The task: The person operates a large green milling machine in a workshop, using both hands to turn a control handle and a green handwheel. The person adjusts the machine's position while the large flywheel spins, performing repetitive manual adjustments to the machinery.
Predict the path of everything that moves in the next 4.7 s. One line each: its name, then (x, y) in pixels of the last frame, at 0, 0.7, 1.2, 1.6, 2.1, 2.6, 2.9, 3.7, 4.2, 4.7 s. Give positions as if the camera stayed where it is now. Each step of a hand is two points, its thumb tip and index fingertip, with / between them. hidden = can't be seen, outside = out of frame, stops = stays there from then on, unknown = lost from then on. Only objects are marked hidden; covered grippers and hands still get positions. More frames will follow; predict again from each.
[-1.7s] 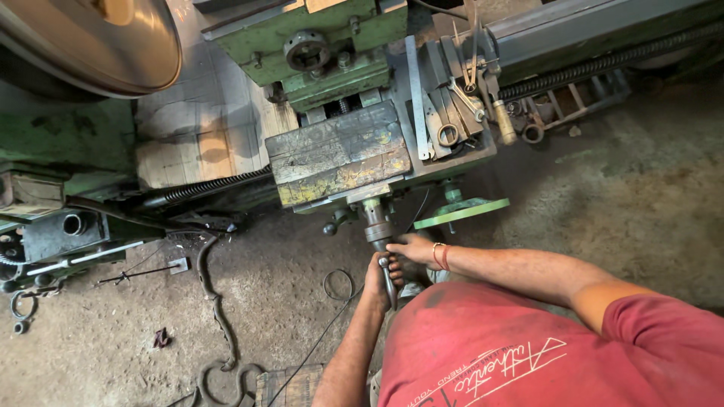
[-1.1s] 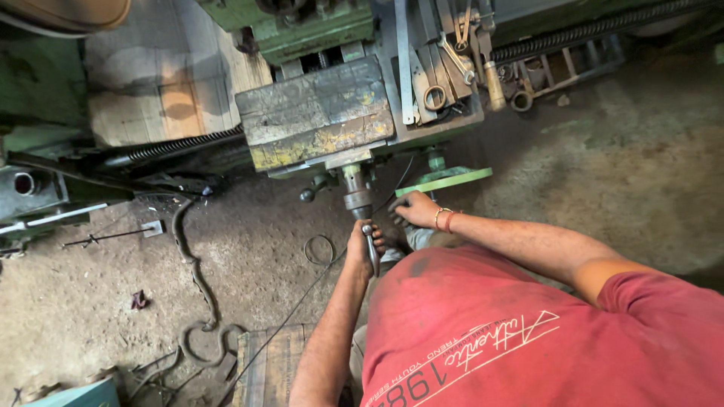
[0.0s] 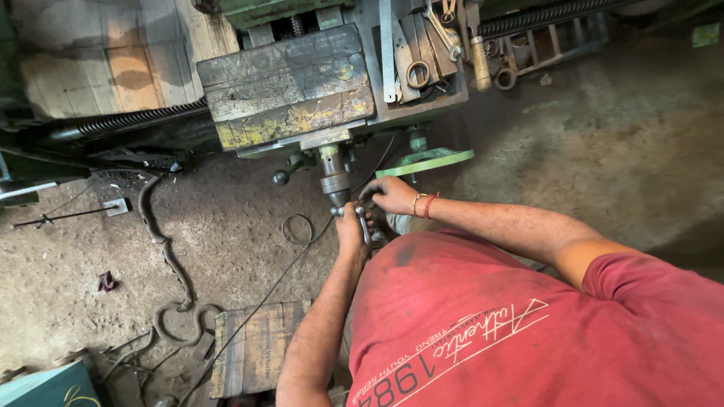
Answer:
steel ball crank handle: (352, 213) (348, 215) (343, 220) (349, 215) (351, 215) (354, 211) (353, 212) (358, 206) (354, 194) (361, 210)
left hand: (353, 202)/(361, 209) (367, 204)/(372, 206) (371, 203)/(379, 208) (390, 204)/(382, 197) (394, 207)/(393, 207) (384, 205)/(379, 205) (385, 208)/(380, 206) (380, 205)/(371, 203) (366, 188)/(371, 182) (349, 198)/(365, 202)
right hand: (374, 196)/(364, 197) (361, 197)/(363, 197) (352, 220)/(353, 214) (355, 218)/(358, 210) (357, 224)/(357, 213) (359, 218)/(365, 213) (348, 215)/(359, 213) (335, 215)/(352, 214) (337, 199)/(340, 199) (357, 204)/(357, 202)

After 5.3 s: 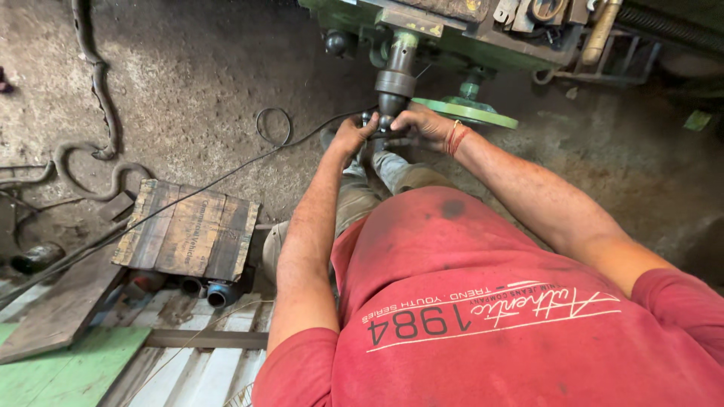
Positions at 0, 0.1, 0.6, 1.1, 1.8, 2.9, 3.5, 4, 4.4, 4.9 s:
left hand: (379, 115)/(374, 118) (380, 117)/(375, 124) (383, 119)/(358, 121) (383, 119)/(353, 120) (380, 118)/(343, 119) (379, 116)/(347, 122) (384, 117)/(364, 124) (380, 102)/(387, 126) (395, 112)/(400, 130) (391, 110)/(394, 123)
right hand: (394, 124)/(383, 112) (391, 125)/(386, 111) (402, 130)/(396, 112) (425, 112)/(418, 112) (429, 119)/(424, 119) (380, 117)/(392, 127) (374, 110)/(374, 119) (379, 116)/(378, 118) (383, 113)/(382, 115) (388, 106)/(391, 115)

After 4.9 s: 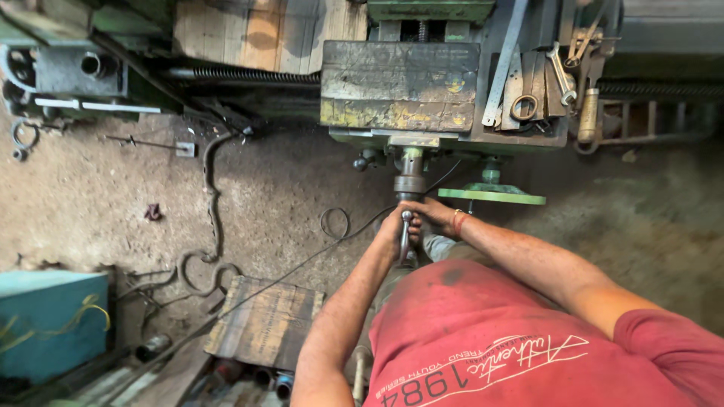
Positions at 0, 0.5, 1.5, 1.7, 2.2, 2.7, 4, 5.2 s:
steel ball crank handle: (407, 222) (418, 209) (404, 222) (403, 221) (387, 232) (409, 224) (378, 228) (399, 211)
left hand: (409, 205)/(413, 216) (422, 200)/(434, 210) (422, 213)/(423, 224) (423, 211)/(424, 223) (411, 223)/(410, 232) (441, 225)/(431, 229) (412, 234)/(392, 224) (416, 215)/(411, 210)
right hand: (405, 204)/(410, 210) (426, 186)/(425, 206) (413, 216)/(415, 221) (413, 215)/(415, 221) (396, 232)/(399, 229) (420, 227)/(420, 229) (359, 236)/(370, 235) (382, 211)/(387, 215)

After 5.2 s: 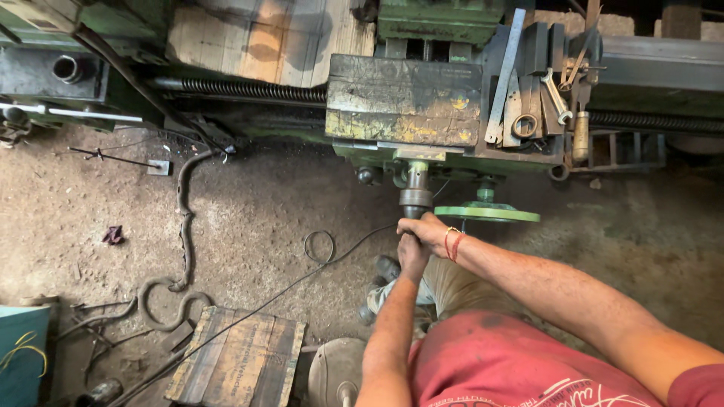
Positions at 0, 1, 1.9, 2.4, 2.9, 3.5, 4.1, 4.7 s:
left hand: (424, 234)/(419, 229) (406, 221)/(408, 226) (410, 220)/(397, 233) (409, 222)/(394, 232) (413, 222)/(389, 229) (410, 225)/(390, 229) (400, 216)/(406, 234) (414, 219)/(418, 231)
right hand: (400, 228)/(404, 232) (420, 230)/(409, 228) (425, 228)/(419, 216) (428, 230)/(418, 215) (417, 227)/(429, 221) (403, 214)/(435, 217) (409, 221)/(412, 221) (406, 219)/(412, 227)

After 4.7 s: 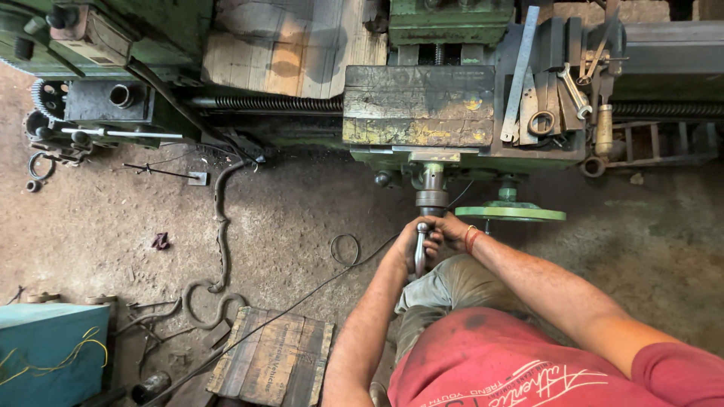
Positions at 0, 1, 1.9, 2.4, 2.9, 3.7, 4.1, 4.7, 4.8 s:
left hand: (431, 217)/(435, 230) (434, 218)/(448, 223) (441, 218)/(453, 231) (437, 228)/(443, 242) (440, 233)/(435, 243) (446, 241)/(431, 242) (452, 240)/(438, 238) (450, 238)/(441, 228) (446, 237)/(444, 226)
right hand: (423, 218)/(430, 226) (430, 215)/(430, 215) (444, 217)/(434, 220) (436, 222)/(432, 223) (429, 234)/(429, 232) (429, 239)/(430, 235) stops

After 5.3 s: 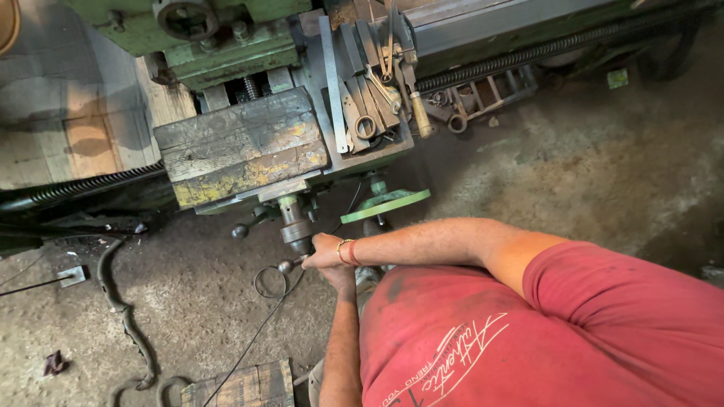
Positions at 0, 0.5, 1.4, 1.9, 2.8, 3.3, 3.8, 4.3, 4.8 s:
steel ball crank handle: (303, 261) (304, 263) (306, 260) (310, 257) (314, 264) (311, 265) (308, 255) (312, 254) (318, 248)
left hand: (330, 240)/(335, 236) (328, 243)/(333, 240) (318, 245)/(322, 239) (332, 240)/(331, 238) (316, 259)/(319, 255) (304, 251)/(315, 250) (299, 251)/(308, 247) (309, 251)/(313, 251) (317, 247)/(302, 250)
right hand: (305, 266)/(319, 253) (296, 269)/(320, 251) (282, 270)/(312, 249) (282, 267)/(315, 243) (297, 266)/(303, 262) (304, 260)/(310, 263) (310, 257)/(310, 258) (319, 254)/(315, 255) (314, 252)/(316, 245)

